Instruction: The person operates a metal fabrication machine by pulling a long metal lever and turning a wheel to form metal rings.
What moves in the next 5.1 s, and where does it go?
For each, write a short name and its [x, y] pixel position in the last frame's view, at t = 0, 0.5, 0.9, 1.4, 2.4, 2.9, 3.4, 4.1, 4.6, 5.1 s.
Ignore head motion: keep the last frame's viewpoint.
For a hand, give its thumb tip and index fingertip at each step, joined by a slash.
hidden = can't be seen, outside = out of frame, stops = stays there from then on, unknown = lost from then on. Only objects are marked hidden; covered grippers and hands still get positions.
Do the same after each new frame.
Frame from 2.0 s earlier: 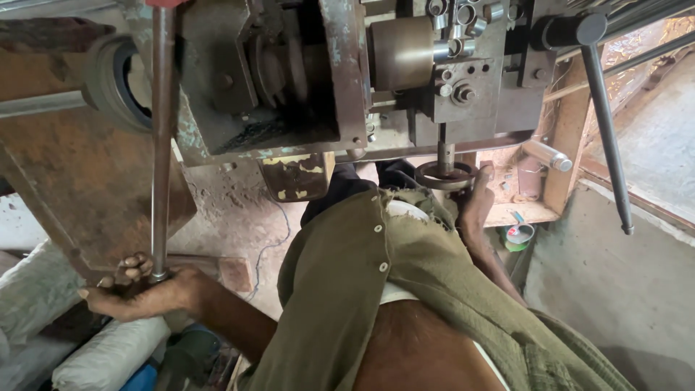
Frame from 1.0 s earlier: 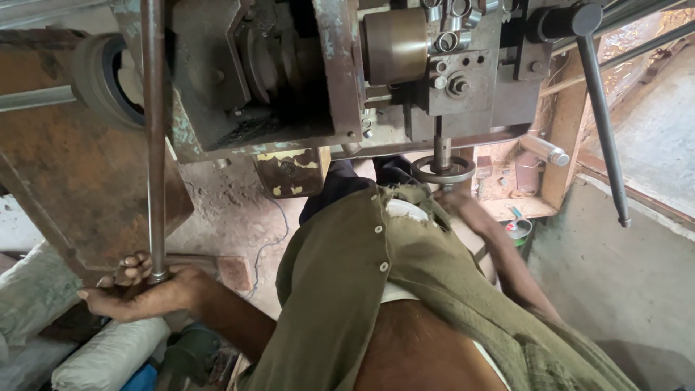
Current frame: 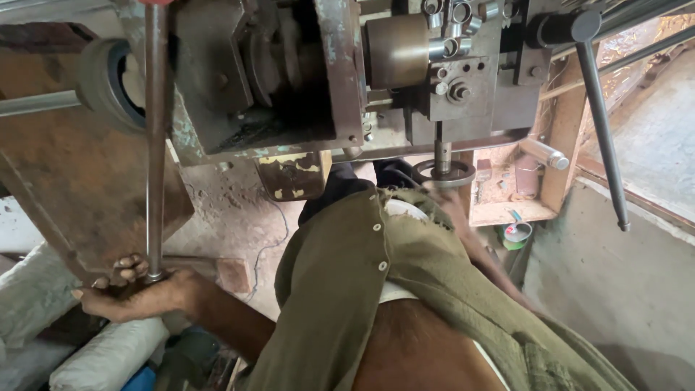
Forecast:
long steel lever: [156, 139] [154, 140] [155, 140] [156, 137] [156, 142] [157, 140] [157, 141] [157, 135] [173, 139] [155, 137]
left hand: [76, 295]/[106, 282] [79, 297]/[105, 285] [84, 300]/[111, 282] [86, 295]/[112, 279] [77, 298]/[108, 287] [77, 299]/[108, 284] [80, 302]/[109, 284] [81, 295]/[111, 280] [151, 261]/[116, 297] [77, 299]/[108, 285]
right hand: [424, 185]/[423, 171] [491, 162]/[453, 170] [424, 178]/[429, 174] [417, 188]/[415, 183] [463, 185]/[453, 176] [479, 171]/[455, 170] [495, 163]/[459, 171] [456, 198]/[444, 203] [425, 177]/[421, 174] [425, 180]/[429, 163]

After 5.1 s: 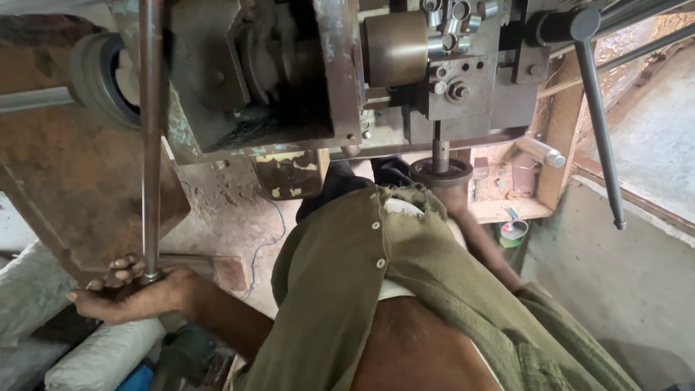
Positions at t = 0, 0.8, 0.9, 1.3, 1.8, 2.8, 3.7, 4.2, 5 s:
long steel lever: [151, 137] [152, 139] [150, 139] [155, 136] [167, 142] [151, 136] [211, 160] [225, 188] hidden
round metal handwheel: [441, 171] [440, 171] [439, 170] [440, 172] [439, 170] [439, 173] [429, 181] [436, 177] [448, 148]
left hand: [72, 300]/[103, 286] [73, 301]/[104, 286] [75, 302]/[103, 286] [78, 300]/[111, 282] [122, 305]/[111, 287] [70, 293]/[101, 278] [244, 239]/[214, 224] [247, 236]/[237, 215] unknown
right hand: [422, 180]/[426, 163] [493, 164]/[456, 167] [491, 164]/[455, 168] [422, 169]/[420, 168] [437, 176]/[425, 170] [460, 184]/[451, 181] [428, 173]/[416, 161] [431, 171]/[430, 159] [452, 219]/[454, 212]

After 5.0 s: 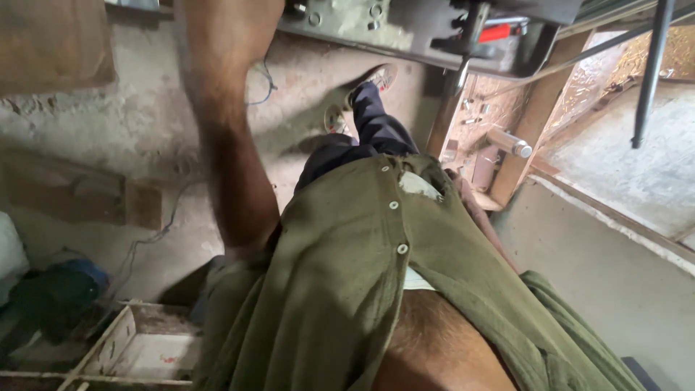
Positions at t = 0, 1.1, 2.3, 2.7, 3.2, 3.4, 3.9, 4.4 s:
right hand: [430, 172]/[431, 168] [443, 175]/[442, 172] outside outside outside outside outside outside

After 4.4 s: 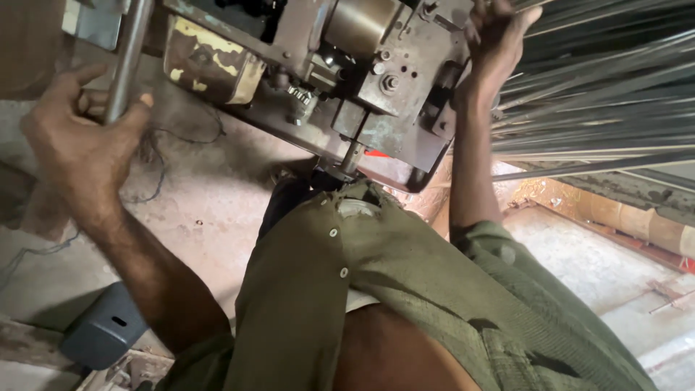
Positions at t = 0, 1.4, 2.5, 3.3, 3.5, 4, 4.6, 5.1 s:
long steel lever: [135, 30] outside outside outside outside [226, 17] outside outside
left hand: [136, 101]/[102, 71] [147, 91]/[127, 88] [141, 103]/[132, 82] [154, 106]/[150, 72] [158, 101]/[150, 63] [206, 134]/[232, 85] [52, 110]/[134, 68] [56, 114]/[146, 36]
right hand: [524, 23]/[493, 10] [311, 95]/[321, 76] [321, 76]/[321, 70] [329, 57]/[333, 41] [319, 84]/[322, 66] [303, 186]/[305, 179] [310, 210]/[312, 207] [365, 191]/[363, 186]

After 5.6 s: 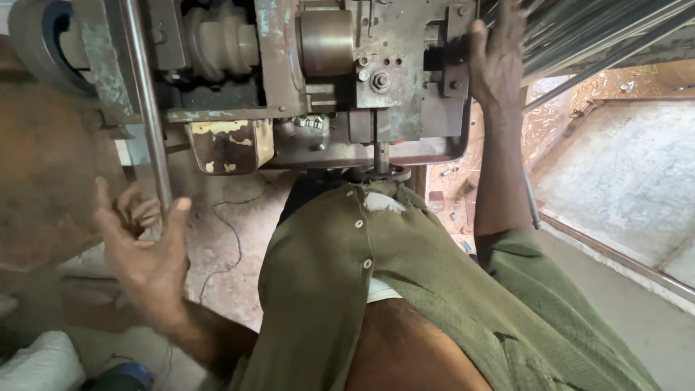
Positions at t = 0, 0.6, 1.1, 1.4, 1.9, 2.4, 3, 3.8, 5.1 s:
long steel lever: [144, 81] [127, 115] [131, 132] [129, 133] [138, 134] [138, 186] [140, 194] [139, 131] [93, 95]
left hand: [185, 205]/[110, 184] [187, 192]/[147, 177] [161, 185]/[127, 175] [162, 186]/[138, 174] [146, 186]/[131, 178] [160, 206]/[134, 203] [154, 227]/[146, 218] [115, 247]/[128, 238] outside/[3, 234]
right hand: [480, 27]/[505, 1] [447, 20]/[467, 15] [448, 13]/[473, 1] [448, 10]/outside [466, 7]/[486, 1] unknown

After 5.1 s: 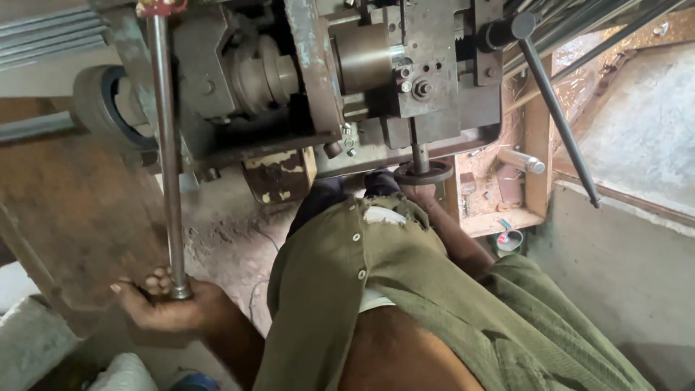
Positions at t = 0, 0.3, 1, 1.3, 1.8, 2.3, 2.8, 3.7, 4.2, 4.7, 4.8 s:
long steel lever: [168, 150] [161, 157] [141, 152] [126, 162] stops
round metal handwheel: [422, 173] [419, 173] [412, 170] stops
left hand: [124, 295]/[126, 282] [115, 295]/[128, 284] [104, 315]/[86, 296] [53, 324]/[75, 307] [51, 320]/[66, 299] [53, 318]/[72, 299] [52, 316]/[76, 298] [52, 316]/[69, 295] [52, 317]/[64, 296] [54, 319]/[73, 299] [54, 319]/[75, 301]
right hand: [393, 170]/[404, 166] [391, 168]/[404, 163] [380, 175]/[381, 168] [381, 172]/[390, 173] [389, 178]/[386, 175] [392, 177]/[389, 175] [432, 187]/[428, 192] [441, 167]/[418, 174] [453, 165]/[427, 181] stops

